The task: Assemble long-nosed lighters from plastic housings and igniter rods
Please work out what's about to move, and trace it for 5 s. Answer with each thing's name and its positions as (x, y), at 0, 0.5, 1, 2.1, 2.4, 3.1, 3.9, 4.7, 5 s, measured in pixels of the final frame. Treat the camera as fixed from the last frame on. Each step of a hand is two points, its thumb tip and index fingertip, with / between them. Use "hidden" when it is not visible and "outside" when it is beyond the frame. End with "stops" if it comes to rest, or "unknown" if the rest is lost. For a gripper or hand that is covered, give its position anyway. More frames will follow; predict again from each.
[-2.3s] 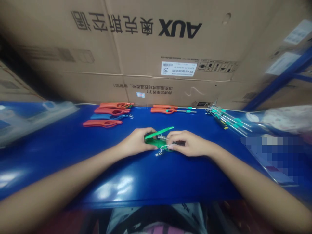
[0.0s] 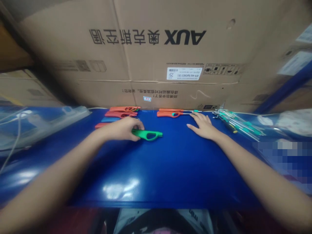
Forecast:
green lighter housing: (146, 135) (120, 119) (119, 118) stops
orange lighter housing: (169, 114) (169, 118) (171, 131) (166, 151) (166, 153) (167, 155) (167, 156) (168, 152) (169, 147)
metal igniter rod with wires: (188, 114) (190, 122) (197, 134) (210, 149) (208, 148) (209, 150) (212, 152) hidden hidden
green plastic trigger: (174, 114) (174, 119) (177, 132) (171, 152) (171, 154) (173, 155) (173, 156) (175, 153) (176, 149)
left hand: (137, 138)/(142, 133) (118, 123)/(116, 118) (121, 119)/(119, 113) (156, 155)/(160, 150) (156, 158)/(161, 154) (160, 158)/(162, 156) (159, 158)/(162, 156) (167, 156)/(169, 150) (170, 153)/(171, 146)
right hand: (187, 124)/(188, 115) (194, 125)/(190, 124) (196, 139)/(192, 132) (172, 160)/(174, 151) (173, 162)/(174, 152) (175, 162)/(176, 154) (174, 163)/(176, 155) (176, 159)/(178, 152) (176, 154)/(177, 147)

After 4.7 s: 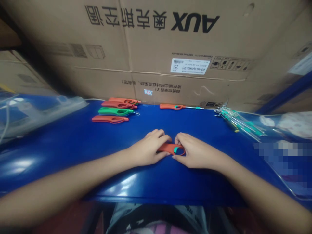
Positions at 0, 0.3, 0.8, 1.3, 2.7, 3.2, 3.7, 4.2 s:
orange lighter housing: (170, 149) (171, 144) (171, 135) (160, 123) (165, 132) (159, 119) (160, 122) (161, 122)
metal igniter rod with wires: hidden hidden (189, 134) (184, 137) (188, 142) (174, 151) (173, 144) (174, 144)
green plastic trigger: (176, 150) (177, 146) (176, 134) (163, 162) (163, 162) (163, 162) (168, 143) (170, 142)
left hand: (167, 153)/(170, 146) (170, 149)/(171, 142) (169, 138)/(170, 136) (167, 132)/(162, 130) (166, 139)/(163, 138) (167, 126)/(163, 131) (171, 130)/(164, 137) (172, 130)/(164, 138)
right hand: (176, 156)/(178, 149) (177, 151)/(178, 143) (177, 138)/(181, 135) (179, 138)/(182, 143) (180, 146)/(185, 151) (168, 160)/(167, 157) (169, 151)/(169, 147) (171, 148)/(169, 145)

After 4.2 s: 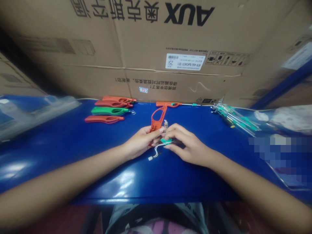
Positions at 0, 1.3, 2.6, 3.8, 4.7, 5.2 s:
orange lighter housing: (157, 121) (152, 114) (159, 143) stops
orange housing half: (161, 144) (161, 144) (160, 152) hidden hidden hidden
metal igniter rod with wires: (170, 143) (212, 107) hidden hidden hidden hidden
green plastic trigger: (166, 141) (201, 100) hidden hidden hidden hidden
left hand: (167, 129)/(161, 137) (152, 127)/(155, 121) (148, 148)/(154, 141) (152, 143)/(163, 135) (151, 146)/(158, 136) (152, 146)/(158, 136)
right hand: (167, 147)/(165, 144) (200, 105)/(201, 104) (178, 114)/(174, 106) (172, 146)/(172, 139) (174, 145)/(175, 142) (174, 145)/(175, 142)

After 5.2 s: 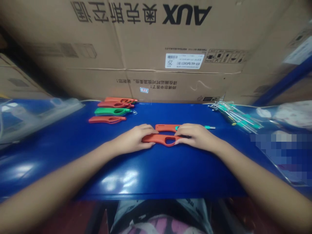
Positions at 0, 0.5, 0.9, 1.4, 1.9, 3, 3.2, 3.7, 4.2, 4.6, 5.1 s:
orange lighter housing: (160, 139) (160, 139) (138, 137) (102, 105) (111, 105) stops
orange lighter housing: (168, 128) (168, 128) (168, 128) (168, 131) (166, 144) (165, 143) (166, 145) (168, 151) (168, 152) (169, 154) (168, 141)
metal igniter rod with wires: (206, 127) (206, 127) (208, 128) (205, 128) (208, 138) (212, 142) (211, 145) (214, 151) (214, 151) (221, 156) (213, 140)
green plastic trigger: (177, 128) (177, 128) (177, 130) (178, 132) (175, 143) (171, 144) (171, 146) (173, 152) (173, 153) (174, 155) (172, 141)
left hand: (153, 144)/(160, 135) (153, 144)/(159, 136) (126, 137)/(133, 134) (109, 110)/(103, 103) (143, 126)/(144, 119) (160, 145)/(162, 142) (161, 146)/(162, 143) (161, 152)/(162, 153) (159, 153)/(162, 154) (161, 155)/(163, 154) (167, 145)/(169, 139)
right hand: (175, 143)/(176, 141) (175, 145)/(173, 138) (175, 135)/(172, 128) (174, 136)/(171, 130) (169, 152)/(168, 141) (169, 151)/(173, 141) (170, 152)/(173, 143) (171, 157)/(175, 149) (172, 159)/(175, 150) (171, 161)/(175, 153) (173, 147)/(175, 138)

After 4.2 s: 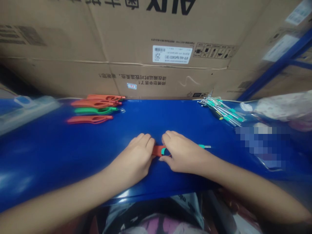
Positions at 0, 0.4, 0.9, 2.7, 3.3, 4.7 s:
orange lighter housing: (158, 151) (159, 153) (158, 139) hidden (148, 124) (148, 136)
metal igniter rod with wires: (203, 147) (209, 151) (201, 135) (188, 110) (162, 145) (163, 143)
green plastic trigger: (163, 151) (164, 154) (162, 139) (161, 140) hidden hidden
left hand: (149, 153)/(152, 153) (150, 154)/(153, 153) (157, 143)/(159, 138) unknown
right hand: (162, 158)/(165, 149) (162, 160)/(166, 151) (163, 145)/(165, 136) (179, 114)/(183, 121) (158, 148)/(161, 152) (161, 144)/(161, 147)

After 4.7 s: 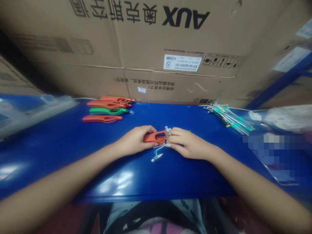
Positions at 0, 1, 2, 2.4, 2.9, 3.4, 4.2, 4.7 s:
orange lighter housing: (155, 137) (161, 135) (160, 138) (160, 137) (159, 136) (128, 112) (116, 104) (113, 104)
orange housing half: (158, 143) (165, 140) hidden hidden hidden hidden hidden hidden
metal igniter rod with wires: (170, 145) (224, 107) hidden hidden hidden hidden hidden hidden
left hand: (157, 144)/(158, 136) (158, 140)/(163, 129) (154, 145)/(155, 137) (155, 142)/(156, 136) (153, 141)/(156, 133) (121, 117)/(121, 111) (119, 99)/(115, 98) (116, 108)/(112, 106)
right hand: (168, 146)/(168, 149) (219, 107)/(220, 110) (166, 147)/(164, 136) (168, 146)/(166, 137) (166, 145)/(166, 135) (168, 138)/(166, 127) stops

